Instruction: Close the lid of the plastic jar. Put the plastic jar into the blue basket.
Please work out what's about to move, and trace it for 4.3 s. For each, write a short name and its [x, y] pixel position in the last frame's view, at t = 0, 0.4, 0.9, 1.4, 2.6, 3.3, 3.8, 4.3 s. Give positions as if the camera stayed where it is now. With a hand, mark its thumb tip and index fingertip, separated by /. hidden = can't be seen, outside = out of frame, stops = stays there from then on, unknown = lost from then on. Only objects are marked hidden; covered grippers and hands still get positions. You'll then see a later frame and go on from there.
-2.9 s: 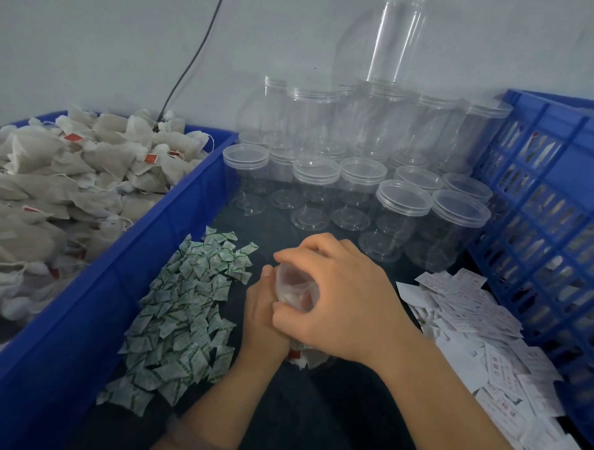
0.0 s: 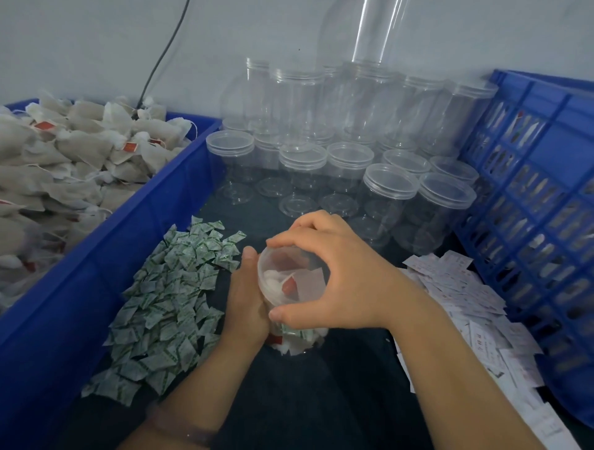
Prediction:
clear plastic jar: [295, 309] [320, 307] [309, 294] [303, 286] [436, 306] outside outside outside
clear round jar lid: [293, 274] [320, 260] [309, 258] [304, 255] [441, 275] outside outside outside
left hand: [296, 252]/[305, 267] [336, 332]/[319, 258] [337, 335]/[308, 249] [328, 314]/[305, 251] unknown
right hand: [267, 317]/[259, 246] [297, 290]/[284, 242] [264, 294]/[275, 228] [260, 275]/[279, 222] [357, 332]/[448, 232] outside outside outside

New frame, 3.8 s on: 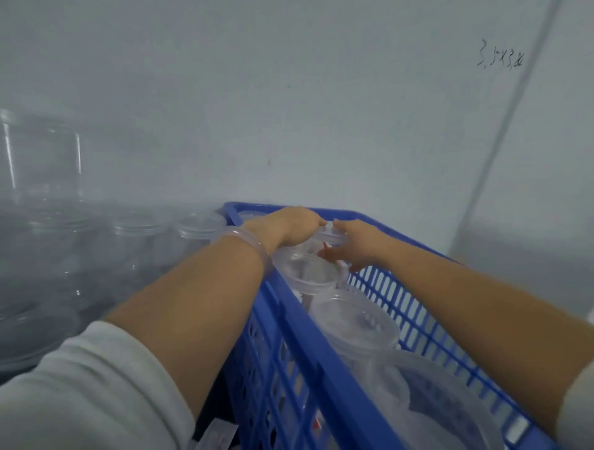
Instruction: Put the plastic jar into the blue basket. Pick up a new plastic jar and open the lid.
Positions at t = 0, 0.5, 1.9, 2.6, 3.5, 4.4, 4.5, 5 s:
clear round jar lid: [331, 233] [327, 244] hidden hidden hidden hidden hidden hidden
left hand: [314, 222]/[325, 221] [281, 199]/[292, 202] outside outside outside unknown
right hand: [318, 251]/[328, 241] [339, 255]/[341, 236] outside outside unknown

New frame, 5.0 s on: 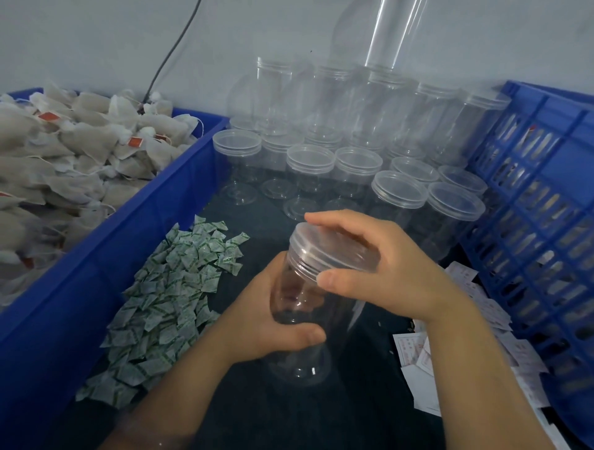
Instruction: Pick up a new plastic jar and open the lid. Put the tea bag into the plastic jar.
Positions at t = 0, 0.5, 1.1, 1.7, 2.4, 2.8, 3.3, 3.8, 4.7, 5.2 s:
clear plastic jar: [312, 314] [292, 283] [289, 278] [276, 268] [305, 292] [303, 292] [287, 290] [248, 276] [251, 283] [249, 282]
clear round jar lid: [333, 249] [331, 278] [328, 284] [330, 284] [329, 273] stops
left hand: [328, 332]/[319, 262] [313, 320]/[289, 232] [307, 309]/[279, 230] [297, 294]/[264, 224] [325, 337]/[297, 245] [324, 333]/[301, 247] [273, 136]/[246, 106] [111, 221]/[110, 211] [120, 214]/[118, 213] [149, 156]/[132, 142]
right hand: [316, 278]/[296, 220] [343, 253]/[331, 258] [335, 231]/[330, 222] [309, 273]/[303, 263] [334, 208]/[306, 213] [342, 214]/[305, 215] [338, 221]/[291, 223] [296, 229]/[243, 239] [294, 242]/[248, 247] [291, 241]/[248, 247]

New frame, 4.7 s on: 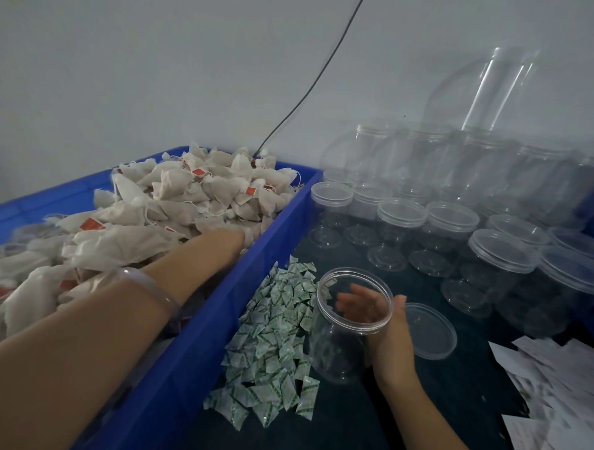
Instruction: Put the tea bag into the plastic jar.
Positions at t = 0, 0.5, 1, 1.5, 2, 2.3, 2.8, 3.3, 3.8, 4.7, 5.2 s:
white tea bag with red tag: hidden [256, 225] [318, 247] [231, 221] [315, 223] [348, 295] [333, 328] [332, 328] [333, 329] [326, 347] [325, 347]
white tea bag with red tag: hidden hidden hidden hidden hidden hidden hidden hidden [293, 207] [337, 317] [338, 317]
left hand: [237, 250]/[235, 248] [280, 210]/[271, 199] [337, 230]/[321, 219] [241, 200]/[231, 183] [326, 202]/[329, 187] [363, 288]/[370, 277] [267, 206]/[272, 209] [235, 227]/[228, 234] [294, 115]/[305, 123] [235, 251]/[228, 242] [241, 241]/[236, 243]
right hand: [393, 294]/[343, 292] [391, 293]/[343, 292] [391, 290]/[341, 290] [390, 292]/[342, 292] [388, 291]/[341, 292] [386, 283]/[341, 285] [385, 289]/[339, 289] [386, 289]/[339, 290] [384, 287]/[339, 289] [386, 288]/[341, 289] [383, 295]/[339, 293]

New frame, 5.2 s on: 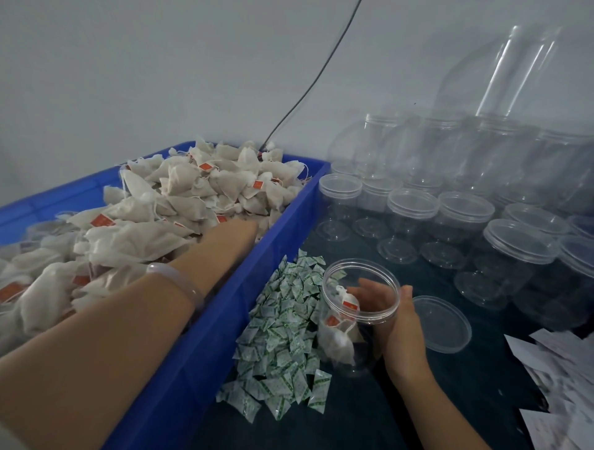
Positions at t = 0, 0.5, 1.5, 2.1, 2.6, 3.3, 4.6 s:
white tea bag with red tag: hidden [297, 203] [368, 338] [367, 338] [368, 338] [368, 339] [369, 343]
white tea bag with red tag: hidden hidden hidden hidden [236, 244] [365, 299] [350, 323]
left hand: [249, 235]/[245, 237] [315, 191]/[314, 180] [234, 255]/[236, 253] [247, 240]/[243, 245] [240, 188]/[242, 198] [371, 261]/[361, 263] [233, 255]/[240, 257]

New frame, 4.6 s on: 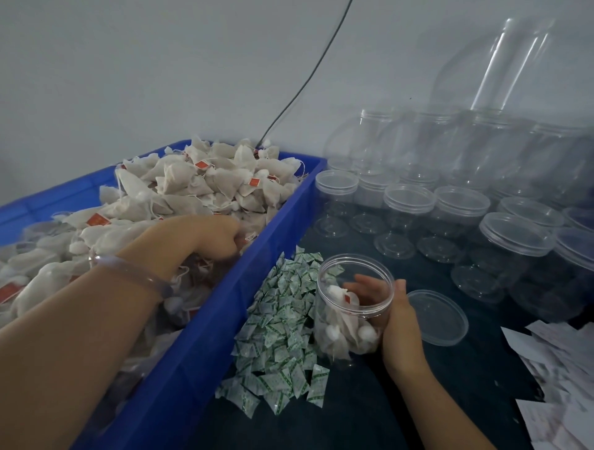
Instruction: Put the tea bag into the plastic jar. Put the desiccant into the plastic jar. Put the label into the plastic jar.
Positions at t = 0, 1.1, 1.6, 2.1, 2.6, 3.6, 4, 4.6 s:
clear plastic jar: [350, 311] [348, 313] [348, 315] [349, 315] [447, 347] [438, 346] [428, 344] [431, 341]
white tea bag with red tag: hidden [352, 238] [359, 288] [362, 308] [465, 348] [450, 344] stops
left hand: [231, 253]/[237, 255] [368, 238]/[359, 236] [373, 272]/[373, 262] [352, 248]/[377, 264] [335, 285]/[336, 281] [414, 282]/[423, 266] [378, 293]/[425, 305] [382, 287]/[427, 306]
right hand: [392, 275]/[345, 280] [390, 272]/[344, 284] [390, 275]/[346, 290] [344, 323]/[354, 267] [443, 362]/[451, 308] [425, 362]/[437, 307] [492, 320]/[491, 297] [517, 259]/[518, 260]

